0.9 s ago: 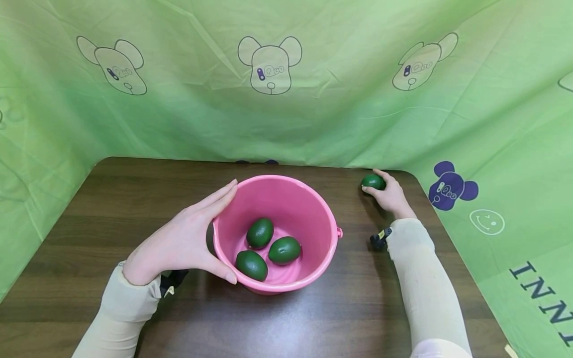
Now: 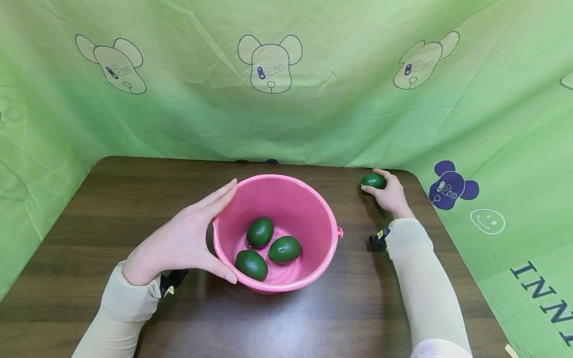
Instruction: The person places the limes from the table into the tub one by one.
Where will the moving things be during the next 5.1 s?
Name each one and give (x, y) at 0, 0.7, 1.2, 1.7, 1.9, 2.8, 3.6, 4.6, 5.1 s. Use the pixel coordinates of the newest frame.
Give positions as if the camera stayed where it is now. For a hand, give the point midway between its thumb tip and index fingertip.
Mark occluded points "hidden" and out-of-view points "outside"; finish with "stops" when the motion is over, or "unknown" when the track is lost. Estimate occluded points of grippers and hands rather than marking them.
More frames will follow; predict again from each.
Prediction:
green lime: (373, 181) (373, 179) (373, 177) (370, 175) (369, 174) (366, 171) (360, 168) (355, 164) (350, 162)
right hand: (385, 175) (386, 173) (384, 172) (383, 169) (382, 169) (378, 166) (372, 164) (367, 160) (363, 159)

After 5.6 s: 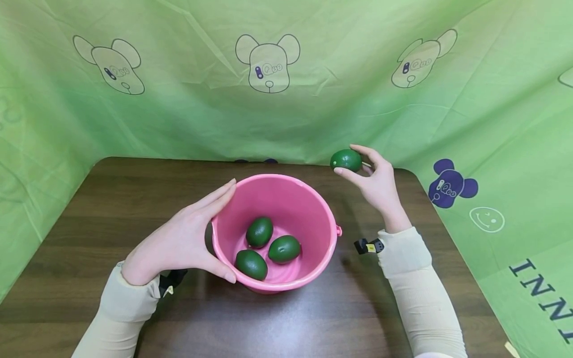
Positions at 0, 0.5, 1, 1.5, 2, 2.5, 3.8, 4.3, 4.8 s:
green lime: (346, 161) (343, 160) (341, 160) (339, 160) (337, 161) (334, 164) (331, 172) (330, 177) (327, 184)
right hand: (358, 157) (356, 156) (354, 156) (352, 157) (349, 159) (347, 161) (344, 172) (343, 177) (340, 183)

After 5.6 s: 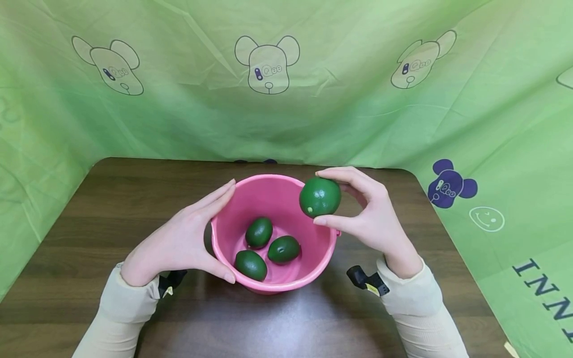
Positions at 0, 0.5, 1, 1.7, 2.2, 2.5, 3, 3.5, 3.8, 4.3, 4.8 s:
green lime: (320, 198) (317, 205) (314, 212) (308, 218) (304, 222) (300, 225) (298, 229) (297, 231) (297, 231) stops
right hand: (333, 199) (330, 207) (326, 213) (319, 221) (314, 224) (311, 228) (308, 231) (307, 234) (307, 235) (306, 238) (305, 240)

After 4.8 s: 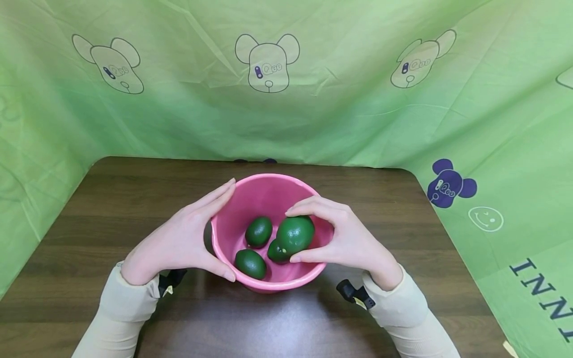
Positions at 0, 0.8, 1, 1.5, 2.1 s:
green lime: (295, 234) (285, 267) stops

